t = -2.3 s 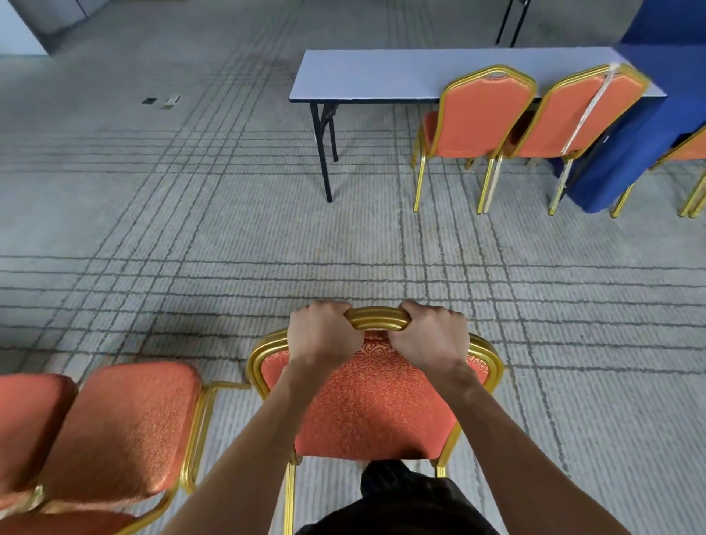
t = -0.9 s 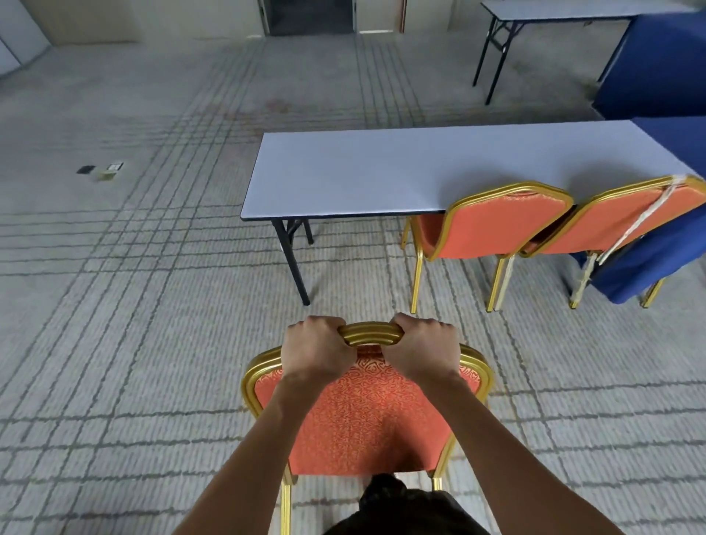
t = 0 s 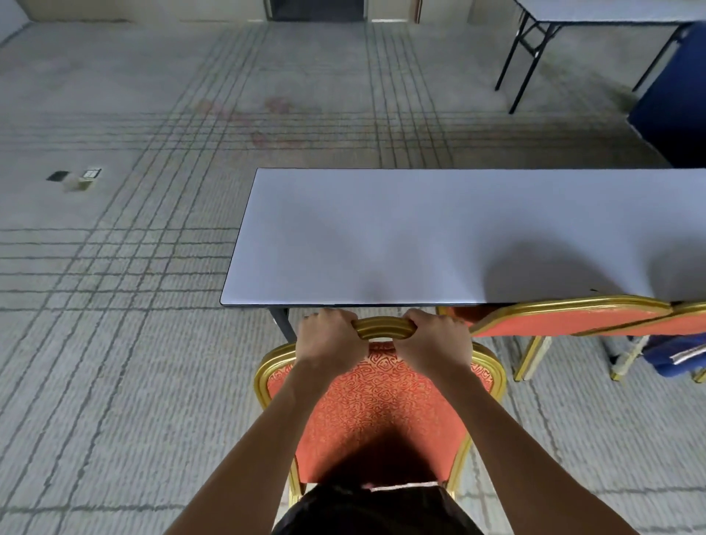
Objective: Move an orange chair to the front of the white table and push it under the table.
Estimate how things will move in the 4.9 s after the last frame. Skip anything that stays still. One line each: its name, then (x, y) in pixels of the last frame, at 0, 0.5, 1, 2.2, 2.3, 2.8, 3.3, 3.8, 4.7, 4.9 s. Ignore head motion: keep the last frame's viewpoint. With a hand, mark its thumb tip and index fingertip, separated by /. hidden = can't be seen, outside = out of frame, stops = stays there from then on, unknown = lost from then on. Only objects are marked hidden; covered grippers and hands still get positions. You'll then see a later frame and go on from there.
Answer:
orange chair with gold frame: (381, 414) (376, 311) (375, 310) (375, 371) (375, 383) (379, 397) (381, 402) (378, 394) (379, 328) (379, 317)
left hand: (355, 335)/(356, 339) (363, 235)/(361, 238) (356, 256)/(358, 250) (378, 403)/(378, 383) (381, 424)/(380, 404) (380, 454)/(379, 423) (359, 445)/(324, 450) (374, 424)/(375, 420) (375, 315)/(373, 313) (372, 293)/(373, 296)
right hand: (403, 336)/(405, 329) (401, 239)/(403, 237) (397, 262)/(395, 250) (387, 402)/(386, 392) (392, 423)/(387, 416) (405, 458)/(399, 440) (419, 446)/(403, 478) (410, 423)/(412, 425) (403, 314)/(401, 314) (400, 293)/(399, 291)

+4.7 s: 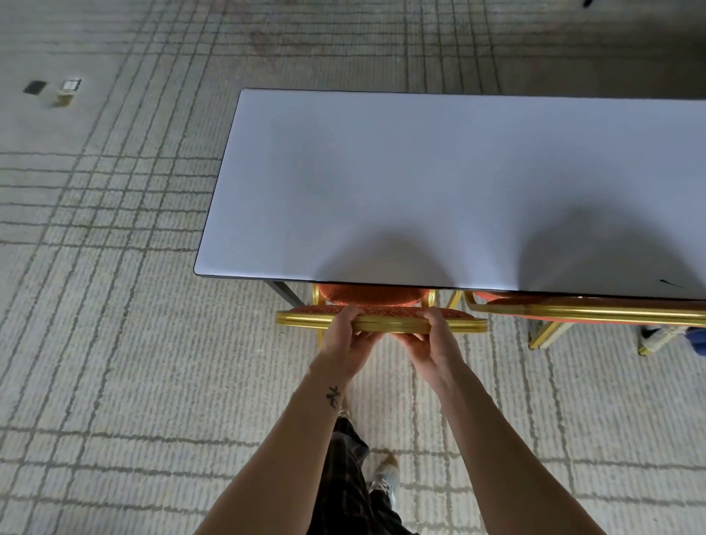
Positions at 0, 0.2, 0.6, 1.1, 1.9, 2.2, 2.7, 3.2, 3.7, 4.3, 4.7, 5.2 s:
orange chair with gold frame: (381, 310) (383, 296) (382, 299) (349, 305) stops
left hand: (372, 315)/(371, 308) (370, 283)/(373, 281) (371, 285)/(373, 283) (356, 327)/(367, 332) outside outside unknown
right hand: (409, 314)/(406, 312) (407, 285)/(407, 280) (409, 286)/(408, 284) (394, 327)/(386, 330) outside outside unknown

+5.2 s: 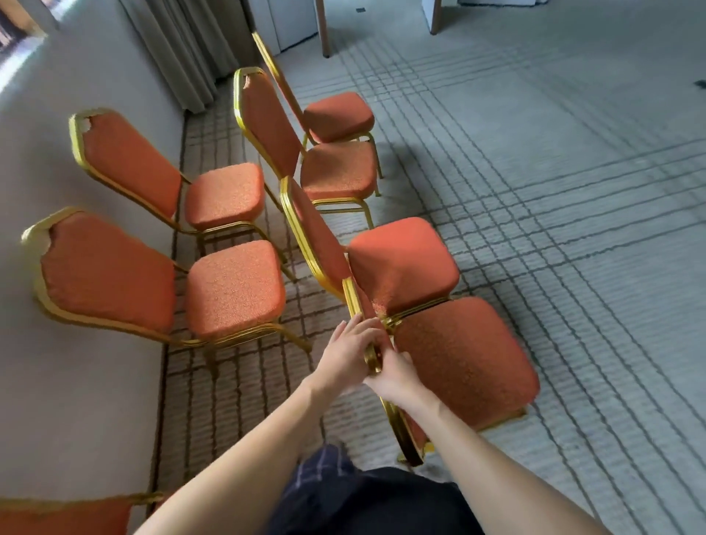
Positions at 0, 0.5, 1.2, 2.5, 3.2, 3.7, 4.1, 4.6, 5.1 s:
orange chair with gold frame: (430, 370) (437, 362) (467, 368) (571, 313) (676, 272) outside outside outside outside
left hand: (358, 357)/(387, 334) (366, 343)/(372, 333) (467, 303)/(467, 292) (704, 143)/(683, 142) outside outside outside outside outside
right hand: (354, 372)/(372, 338) (369, 352)/(375, 360) (488, 321)/(497, 334) outside outside outside outside outside outside

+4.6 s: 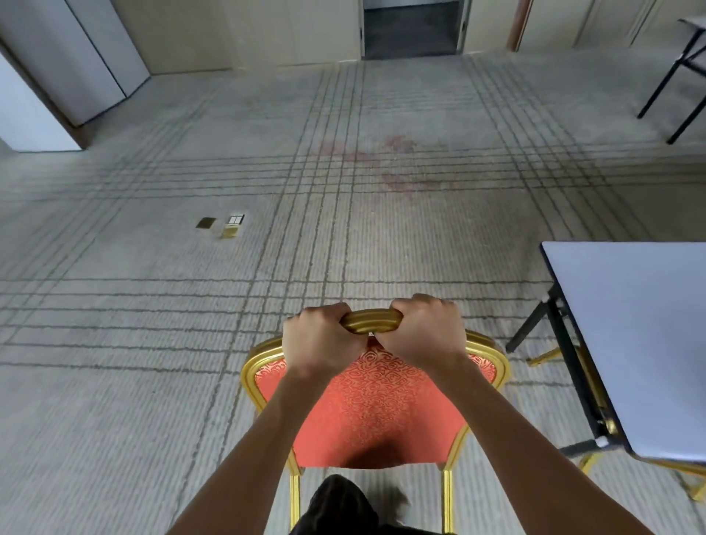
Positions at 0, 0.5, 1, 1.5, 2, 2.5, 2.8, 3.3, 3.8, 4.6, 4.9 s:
orange chair with gold frame: (375, 406) (361, 243) (377, 166) (399, 115) (416, 78) (452, 56) (473, 41) (502, 27) (539, 15) outside outside
left hand: (356, 334)/(339, 335) (353, 203)/(343, 203) (374, 136)/(364, 135) (396, 95)/(388, 93) (418, 63)/(409, 61) (454, 44)/(446, 41) (474, 30)/(467, 28) (506, 19)/(500, 16) (545, 6)/(540, 3) outside outside
right hand: (385, 320)/(405, 331) (376, 198)/(387, 203) (390, 140)/(399, 141) (408, 95)/(416, 98) (427, 59)/(434, 64) (462, 39)/(467, 46) (483, 26)/(487, 33) (515, 14)/(519, 20) (553, 3)/(557, 8) outside outside

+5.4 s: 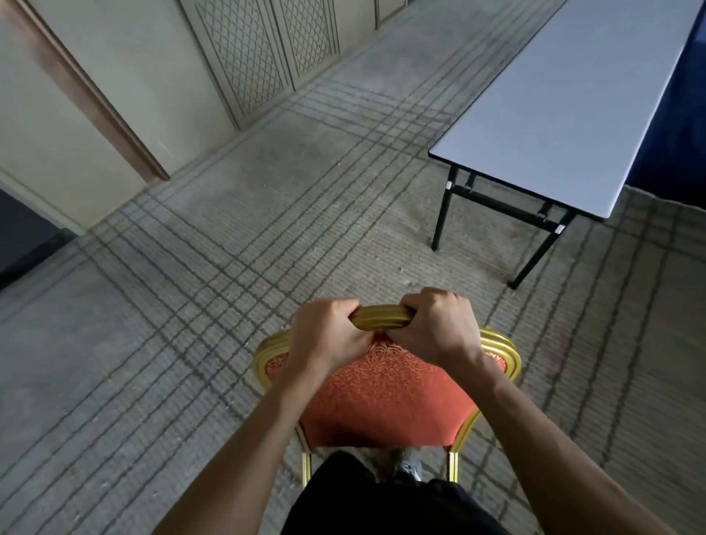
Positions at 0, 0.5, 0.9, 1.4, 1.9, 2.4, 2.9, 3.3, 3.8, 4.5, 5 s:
orange chair with gold frame: (384, 395) (357, 228) (350, 154) (360, 92) (355, 47) (381, 25) (419, 12) (437, 4) (468, 7) (461, 16) (444, 24)
left hand: (369, 325)/(342, 328) (357, 189)/(335, 193) (361, 126)/(344, 126) (367, 80)/(351, 72) (367, 35)/(356, 33) (397, 7)/(388, 9) (431, 6)/(428, 0) outside (493, 0)/outside (478, 12)/(481, 13) (454, 26)/(457, 24)
right hand: (387, 325)/(410, 327) (366, 195)/(386, 194) (367, 128)/(383, 131) (371, 75)/(385, 83) (370, 30)/(381, 37) (403, 15)/(409, 14) (437, 8)/(442, 4) outside (491, 3)/(492, 7) (474, 15)/(468, 21) (451, 15)/(446, 27)

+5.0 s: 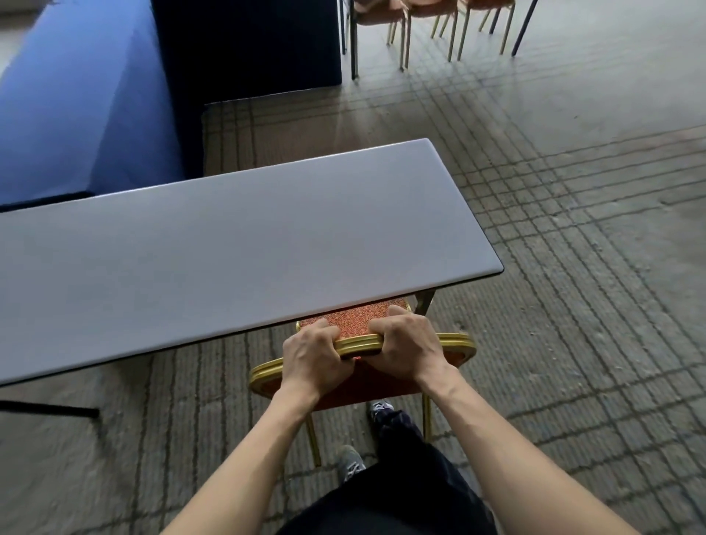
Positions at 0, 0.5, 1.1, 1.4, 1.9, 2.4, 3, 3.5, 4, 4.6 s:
orange chair with gold frame: (362, 370) (374, 412) (405, 492) (413, 517) (420, 526) (410, 517) (387, 466) (373, 413) (365, 348) (358, 304)
left hand: (350, 349)/(335, 351) (373, 443)/(372, 424) (410, 531)/(402, 500) outside/(399, 527) outside outside (354, 493)/(360, 488) (345, 433)/(350, 435) (337, 355)/(342, 355) (326, 297)/(331, 298)
right hand: (360, 347)/(379, 345) (381, 429)/(397, 429) (424, 529)/(431, 519) outside/(427, 519) outside (452, 503)/(423, 499) (428, 473)/(414, 474) (415, 412)/(405, 416) (399, 339)/(392, 344) (383, 286)/(379, 291)

